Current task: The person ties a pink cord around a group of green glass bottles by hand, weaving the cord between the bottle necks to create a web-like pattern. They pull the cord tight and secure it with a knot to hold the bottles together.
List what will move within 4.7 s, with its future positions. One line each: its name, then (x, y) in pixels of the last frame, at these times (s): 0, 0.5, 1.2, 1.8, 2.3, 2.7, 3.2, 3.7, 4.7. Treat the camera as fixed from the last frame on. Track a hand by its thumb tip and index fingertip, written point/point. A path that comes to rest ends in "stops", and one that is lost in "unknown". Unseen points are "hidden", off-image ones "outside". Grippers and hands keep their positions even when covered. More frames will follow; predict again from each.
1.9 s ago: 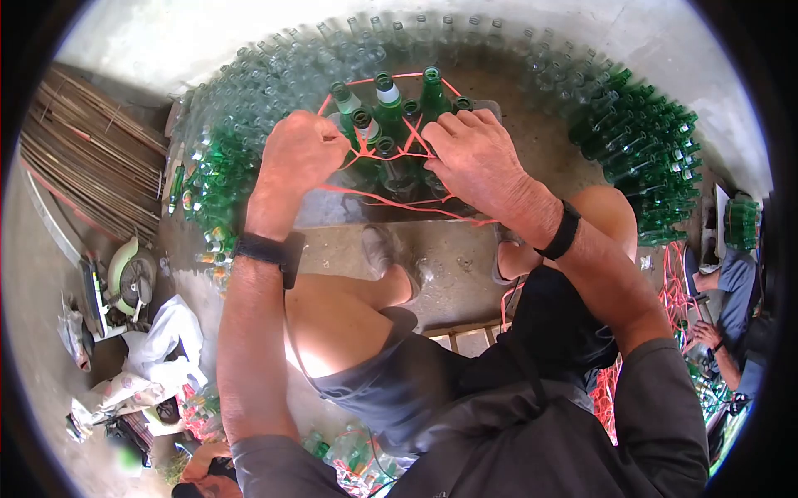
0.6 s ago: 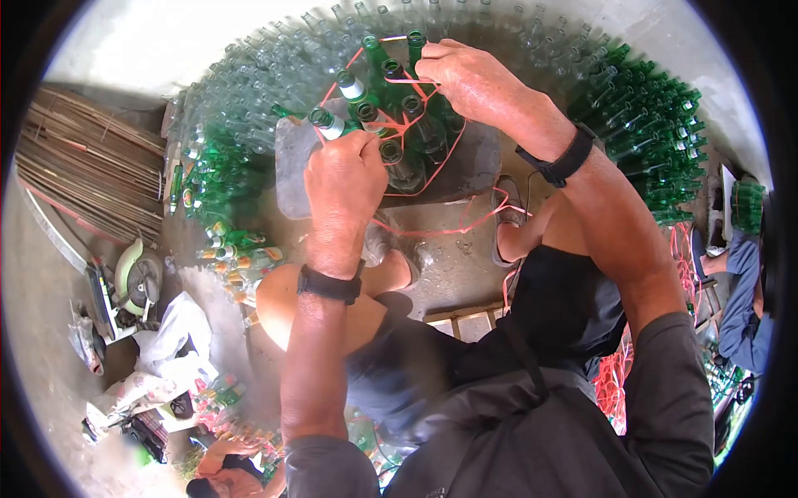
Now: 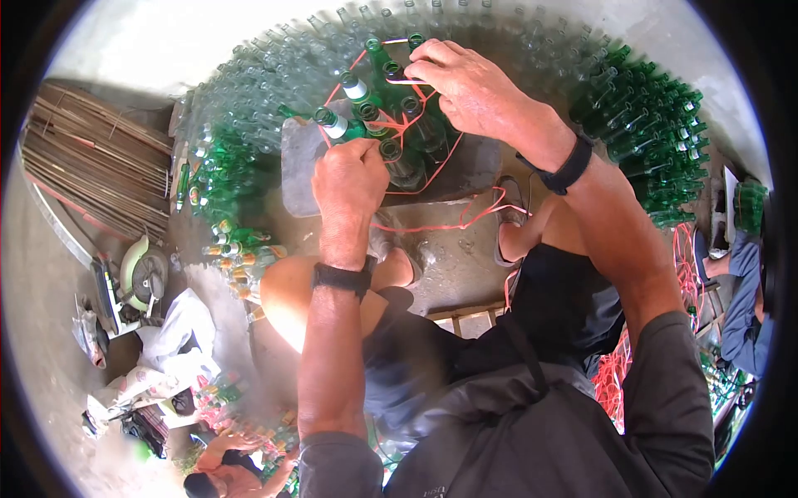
bundle of green glass bottles: (393, 113) (386, 112) (382, 115) (378, 119) (374, 123) (372, 123) (370, 125) (362, 130) (359, 133)
pink cord: (399, 124) (380, 139) (379, 141) (376, 159) (374, 155) (371, 156) (366, 155) (373, 154) (375, 145)
left hand: (372, 145)/(373, 142) (373, 150)/(372, 145) (371, 153)/(370, 150) (364, 176)/(364, 177) (370, 158)/(375, 171) (371, 155)/(379, 177) (371, 156)/(382, 178) (376, 153)/(383, 183) (378, 152)/(388, 166)
right hand: (439, 90)/(419, 80) (407, 151)/(398, 139) (409, 153)/(399, 136) (407, 148)/(397, 135) (389, 159)/(378, 152) (393, 155)/(377, 157) (387, 149)/(376, 151) (379, 135)/(373, 142) (368, 111)/(367, 100)

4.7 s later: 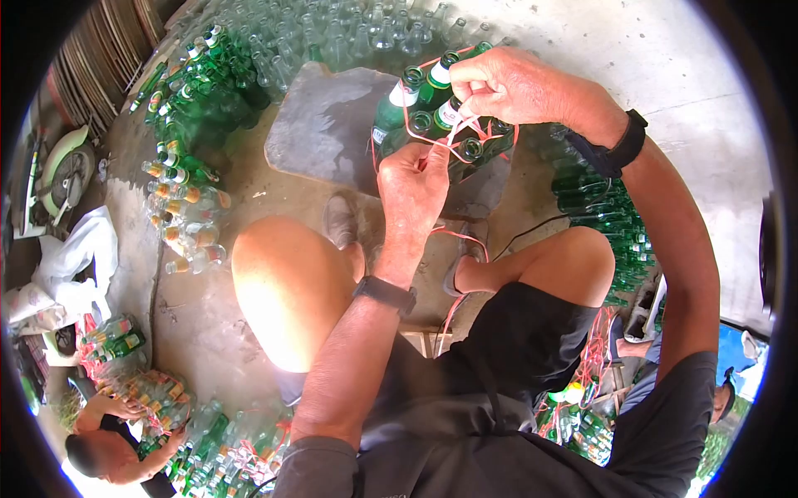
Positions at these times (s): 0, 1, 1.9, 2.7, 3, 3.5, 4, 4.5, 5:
bundle of green glass bottles: (443, 117) (444, 117) (450, 118) (462, 117) (468, 115) (480, 117) (476, 112) (484, 113) (486, 105)
pink cord: (451, 137) (450, 137) (446, 141) (440, 142) (443, 139) (454, 138) (447, 135) (444, 132) (511, 117)
left hand: (446, 144)/(441, 162) (442, 148)/(441, 159) (430, 161)/(435, 168) (422, 150)/(418, 166) (425, 149)/(414, 160) (436, 128)/(430, 126) (440, 110)/(434, 107) (423, 109)/(405, 105) (426, 107)/(407, 105)
right hand: (473, 104)/(483, 95) (458, 77)/(464, 80) (473, 90)/(464, 98) (455, 150)/(475, 96) (456, 150)/(476, 98) (457, 162)/(472, 136) (461, 160)/(473, 147) stops

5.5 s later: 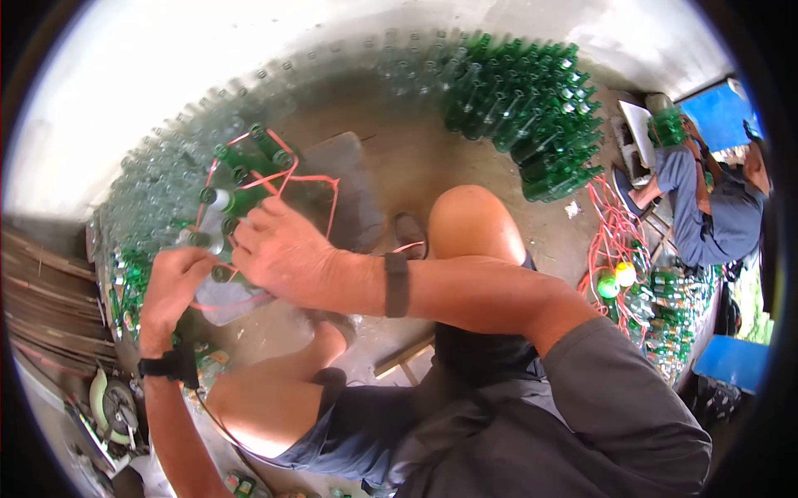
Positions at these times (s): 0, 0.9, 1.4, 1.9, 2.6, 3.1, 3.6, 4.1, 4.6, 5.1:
bundle of green glass bottles: (249, 203) (242, 225) (248, 230) (251, 232) (252, 232) (237, 235) (245, 233) (247, 230) (240, 238) (240, 238)
pink cord: (277, 184) (255, 258) (273, 233) (279, 237) (277, 244) (265, 269) (266, 259) stops
left hand: (206, 261)/(211, 264) (228, 267)/(226, 265) (265, 266)/(269, 267) (261, 268)/(261, 264) (267, 278)/(270, 278) (267, 268)/(273, 266) (266, 253)/(281, 264) (265, 254)/(281, 266) (262, 249)/(282, 276) (264, 251)/(282, 273)
right hand: (262, 268)/(255, 256) (271, 261)/(256, 248) (292, 221)/(279, 215) (301, 218)/(278, 207) (297, 222)/(281, 209) (269, 245)/(248, 254) (267, 241)/(257, 260) (273, 240)/(269, 254) (265, 240)/(264, 248) (258, 227)/(260, 224)

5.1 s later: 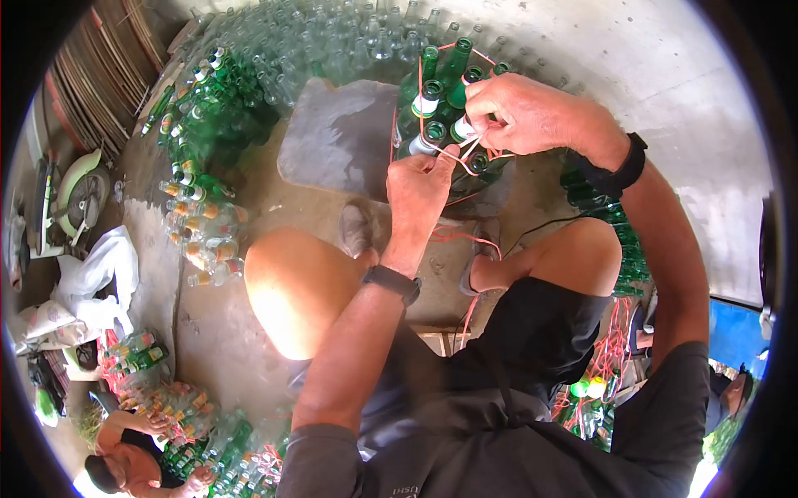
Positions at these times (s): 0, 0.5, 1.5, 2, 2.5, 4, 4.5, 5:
bundle of green glass bottles: (451, 122) (463, 117) (468, 119) (468, 119) (466, 121) (478, 121) stops
left hand: (455, 149)/(441, 178) (453, 151)/(451, 171) (453, 155)/(454, 165) (454, 158)/(456, 161) (453, 156)/(456, 160) (449, 145)/(444, 145) (443, 128)/(446, 121) (463, 137)/(452, 126)
right hand: (490, 130)/(500, 129) (488, 127)/(500, 126) (488, 116)/(496, 113) (484, 105)/(488, 101) (475, 100)/(475, 103) (472, 176)/(479, 158) (474, 176)/(480, 152) (494, 164)/(495, 149)

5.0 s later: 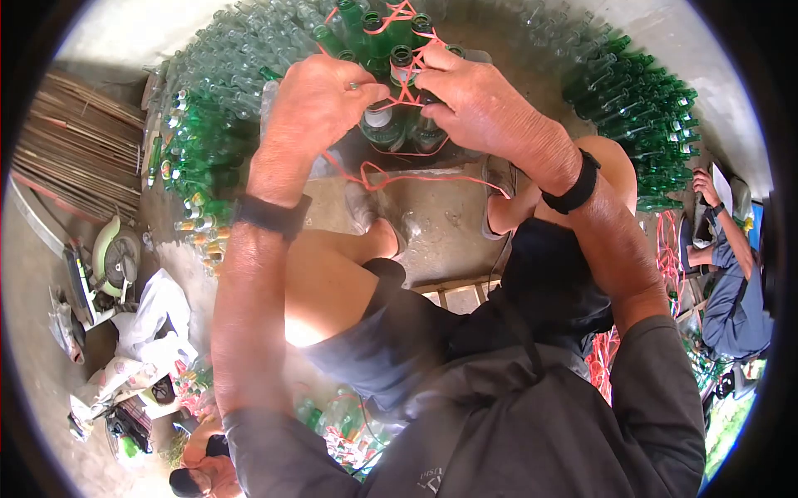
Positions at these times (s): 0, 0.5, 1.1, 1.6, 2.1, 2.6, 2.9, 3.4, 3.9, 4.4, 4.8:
pink cord: (404, 97) (437, 76) (438, 70) (439, 76) (438, 82) (407, 99) (403, 102) (392, 98) (390, 98) stops
left hand: (382, 93)/(372, 86) (423, 77)/(409, 74) (414, 77)/(403, 81) (400, 86)/(397, 87) (399, 94)/(397, 94) (388, 113)/(384, 112) (386, 115)/(384, 115) (394, 106)/(386, 118) (392, 97)/(387, 119) (390, 98)/(391, 116) (391, 98)/(394, 115)
right hand: (432, 106)/(424, 90) (468, 73)/(460, 64) (469, 81)/(452, 60) (468, 79)/(453, 59) (472, 74)/(463, 63) (475, 77)/(455, 58) (465, 64)/(443, 53) (414, 87)/(408, 90) (406, 95)/(411, 99) (405, 93)/(407, 96) (415, 81)/(406, 83)

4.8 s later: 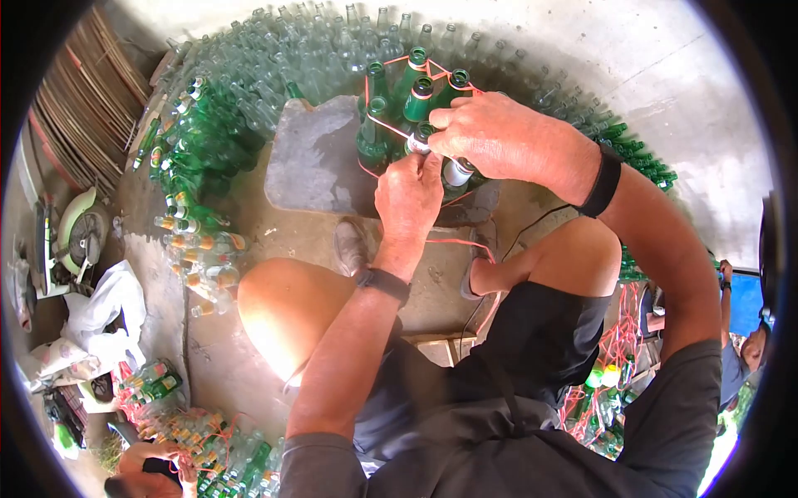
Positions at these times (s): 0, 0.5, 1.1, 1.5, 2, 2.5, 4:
pink cord: (431, 149) (447, 152) (453, 151) (453, 148) (451, 148) (446, 154) (446, 158)
left hand: (434, 154)/(428, 170) (439, 151)/(431, 170) (444, 153)/(441, 166) (441, 155)/(442, 164) (440, 156)/(442, 163) (426, 170)/(432, 177) (434, 180)/(436, 184)
right hand: (465, 145)/(457, 145) (479, 123)/(484, 119) (480, 113)/(496, 109) (477, 94)/(485, 94) (472, 93)/(474, 98) (480, 98)/(479, 101) (468, 145)/(469, 140)

